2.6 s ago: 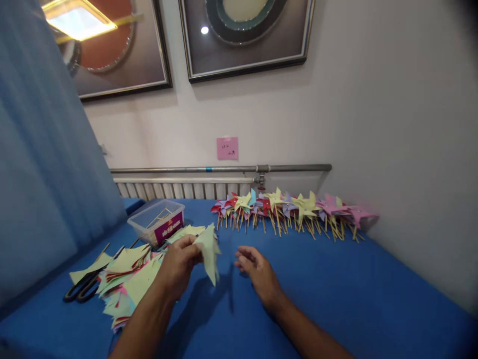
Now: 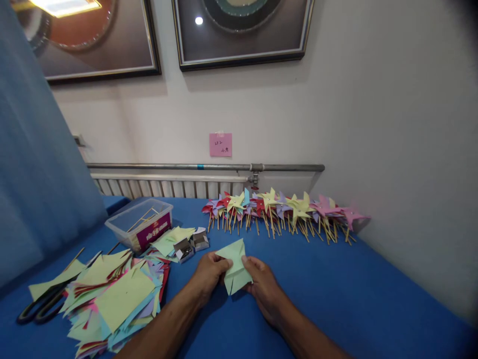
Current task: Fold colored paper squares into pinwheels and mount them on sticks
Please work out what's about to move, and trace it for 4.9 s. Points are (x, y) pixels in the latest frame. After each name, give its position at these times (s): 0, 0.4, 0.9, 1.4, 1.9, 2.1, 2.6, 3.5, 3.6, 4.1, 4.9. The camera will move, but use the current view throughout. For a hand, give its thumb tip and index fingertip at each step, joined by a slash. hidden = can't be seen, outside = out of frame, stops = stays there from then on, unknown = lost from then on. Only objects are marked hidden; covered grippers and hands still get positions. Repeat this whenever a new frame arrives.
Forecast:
light green pinwheel paper: (235, 266) (234, 266) (235, 268) (236, 272) (236, 273) (236, 273) (233, 273) (234, 271) (235, 271) (236, 274) (239, 277)
right hand: (241, 254)/(237, 264) (238, 257)/(236, 266) (236, 261)/(235, 268) (241, 251)/(241, 244) (238, 255)/(237, 249) (239, 255)/(237, 256) (237, 267)/(234, 270) (238, 261)/(237, 262) (236, 264)/(233, 263) (235, 268)/(228, 262) (234, 268)/(233, 270)

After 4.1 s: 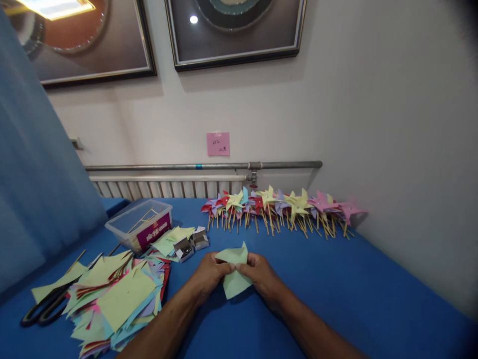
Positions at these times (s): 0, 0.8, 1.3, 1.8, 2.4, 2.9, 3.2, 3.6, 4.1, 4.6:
light green pinwheel paper: (235, 271) (238, 275) (239, 273) (243, 269) (245, 267) (244, 260) (243, 257) (242, 259) (244, 258) (240, 258)
left hand: (238, 267)/(235, 267) (228, 264)/(238, 267) (230, 264)/(239, 269) (231, 281)/(245, 266) (228, 285)/(244, 270) (233, 273)/(241, 276) (234, 263)/(239, 268) (229, 264)/(236, 264) (234, 265)/(241, 268) (231, 261)/(233, 266)
right hand: (234, 266)/(227, 260) (233, 266)/(233, 268) (234, 263)/(232, 263) (237, 263)/(234, 260) (239, 262)/(238, 260) unknown

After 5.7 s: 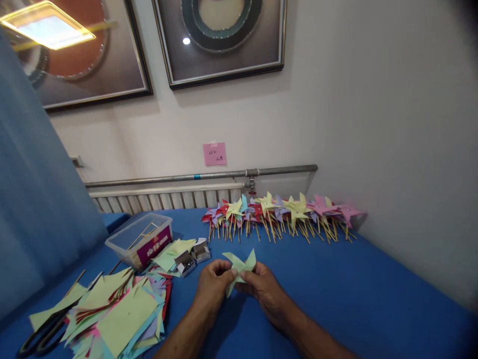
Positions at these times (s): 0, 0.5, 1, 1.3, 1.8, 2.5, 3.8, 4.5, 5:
left hand: (239, 269)/(232, 268) (231, 266)/(233, 271) (233, 268)/(232, 272) (234, 268)/(231, 272) (238, 272)/(233, 274) (184, 258)/(186, 262) (185, 259)/(187, 265) (226, 267)/(228, 269) (238, 274)/(240, 275)
right hand: (237, 269)/(233, 264) (236, 269)/(239, 269) (235, 273)/(234, 272) (234, 272)/(236, 272) (234, 269)/(238, 271) (236, 268)/(241, 268) (236, 269)/(239, 271) (238, 267)/(242, 267) (235, 267)/(240, 267)

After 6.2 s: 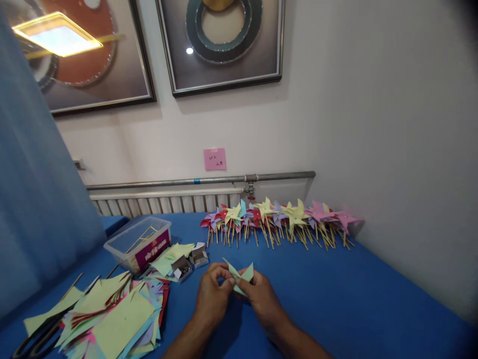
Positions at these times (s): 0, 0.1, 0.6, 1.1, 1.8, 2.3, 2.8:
right hand: (233, 276)/(236, 276) (234, 277)/(236, 277) (234, 277)/(234, 279) (232, 278)/(234, 280) (233, 279)/(237, 280) (234, 280)/(236, 286) unknown

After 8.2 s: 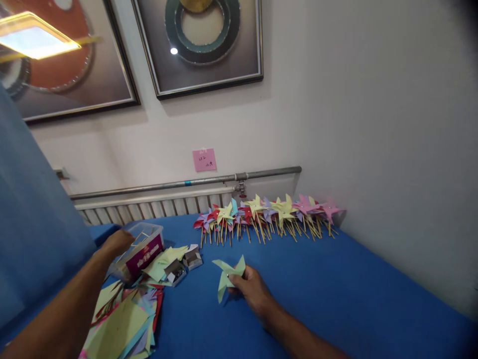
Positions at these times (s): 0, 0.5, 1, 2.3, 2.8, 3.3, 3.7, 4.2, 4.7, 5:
light green pinwheel paper: (229, 275) (229, 275) (228, 275) (237, 264) stops
thin wooden stick: hidden hidden hidden (221, 265) (225, 275) stops
right hand: (226, 273)/(226, 273) (228, 273)/(226, 273) (227, 273)/(227, 273) (234, 263)/(240, 262) stops

